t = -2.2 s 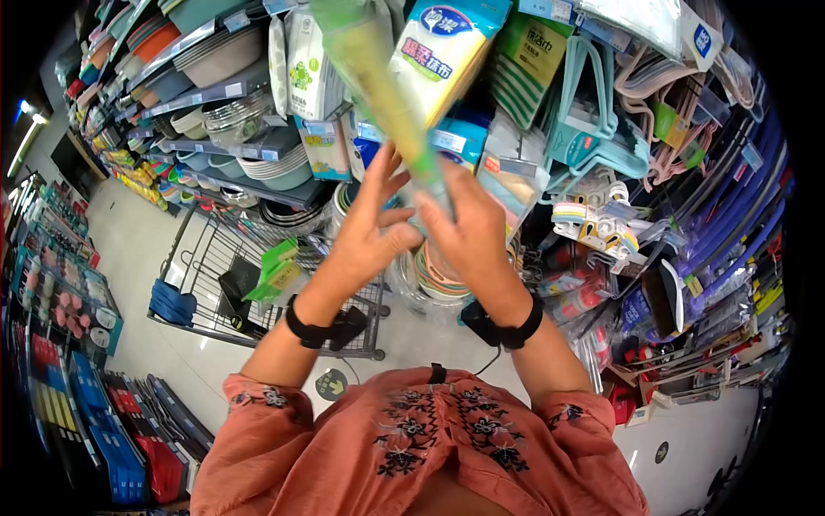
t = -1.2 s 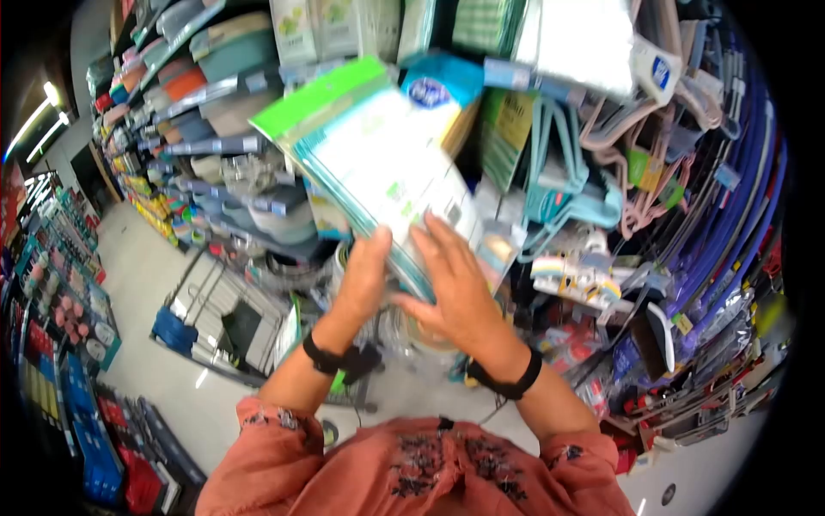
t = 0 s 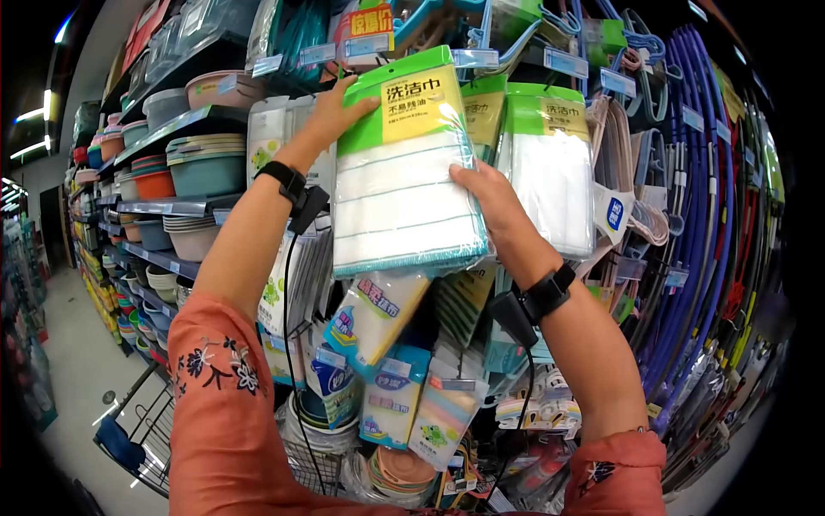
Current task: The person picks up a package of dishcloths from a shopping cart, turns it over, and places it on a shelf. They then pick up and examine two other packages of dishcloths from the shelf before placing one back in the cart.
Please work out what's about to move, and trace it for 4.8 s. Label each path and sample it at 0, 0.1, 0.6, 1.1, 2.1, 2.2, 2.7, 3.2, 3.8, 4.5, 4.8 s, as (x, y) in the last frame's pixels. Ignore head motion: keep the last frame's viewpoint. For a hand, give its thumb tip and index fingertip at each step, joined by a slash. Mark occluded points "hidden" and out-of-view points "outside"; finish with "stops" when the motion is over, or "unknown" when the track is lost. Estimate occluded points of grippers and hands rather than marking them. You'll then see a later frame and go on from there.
white dishcloth pack with green and yellow header: (406, 168) (399, 158) (398, 144) (402, 139) (405, 145) (407, 147) (406, 141) (396, 143) (389, 157) hidden hidden
left hand: (379, 102)/(356, 81) (374, 94)/(354, 74) (366, 86)/(350, 67) (373, 83)/(354, 71) (364, 92)/(348, 76) (374, 96)/(358, 80) (370, 74)/(358, 61) (396, 90)/(384, 84) (381, 154)/(369, 130) (238, 370)/(214, 353) (244, 439)/(233, 428)
right hand: (454, 170)/(441, 162) (445, 158)/(432, 151) (435, 138)/(425, 135) (437, 128)/(428, 127) (440, 132)/(433, 133) (441, 134)/(434, 135) (442, 130)/(434, 126) (430, 134)/(424, 134) (409, 147)/(416, 149) (363, 359)/(357, 325) (377, 425)/(368, 421)

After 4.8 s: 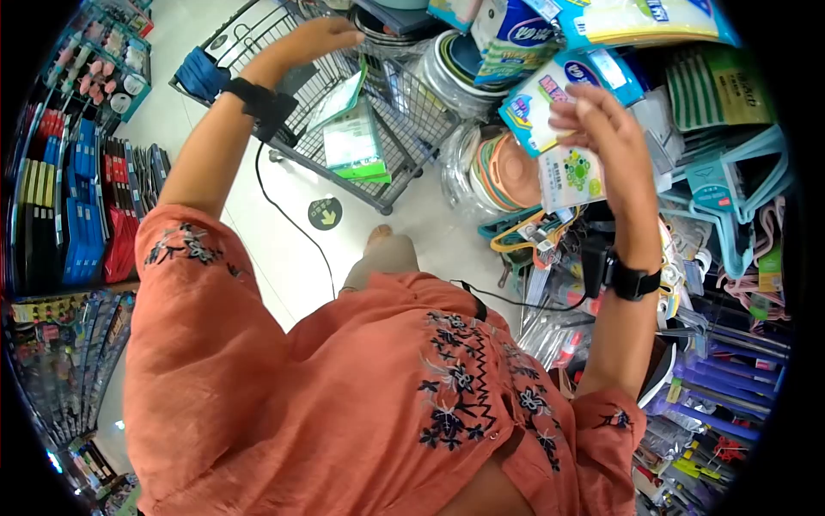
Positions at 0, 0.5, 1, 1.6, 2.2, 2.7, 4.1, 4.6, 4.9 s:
white dishcloth pack with green and yellow header: (355, 144) (355, 144) (355, 144) (362, 138) (354, 85) (327, 73) (396, 98) (391, 95) (373, 73)
white dishcloth pack with green and yellow header: (336, 101) (336, 101) (336, 101) (336, 101) (336, 101) (345, 61) (434, 100) (417, 95) (417, 95)
left hand: (361, 40)/(352, 29) (388, 109)/(382, 105) (378, 175)/(379, 173) (355, 188)/(362, 187) (345, 105)/(342, 106) (316, 46)/(316, 45) (402, 73)/(416, 69) (393, 86)/(398, 83) (379, 51)/(386, 46)
right hand: (585, 102)/(567, 90) (480, 133)/(471, 134) (442, 142)/(436, 145) (437, 150)/(429, 157) (436, 127)/(430, 132) (434, 126)/(429, 131) (433, 137)/(429, 144) (430, 136)/(428, 142) (415, 116)/(436, 109)

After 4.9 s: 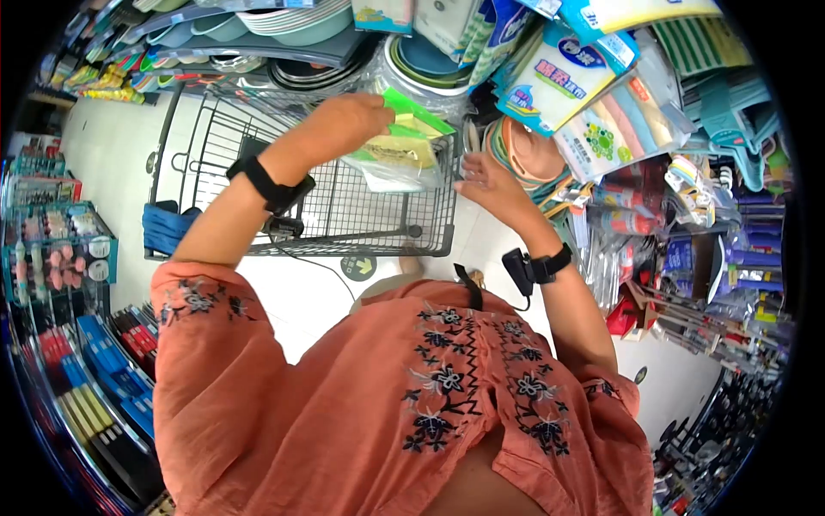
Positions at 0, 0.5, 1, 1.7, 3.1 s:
white dishcloth pack with green and yellow header: (384, 155) (437, 76) (528, 79) (540, 147) hidden
left hand: (383, 131)/(386, 121) outside (499, 165)/(436, 89) (634, 234)/(627, 171) unknown
right hand: (460, 185)/(466, 159) (504, 107)/(485, 88) (638, 149)/(599, 110) (645, 416)/(674, 369) unknown

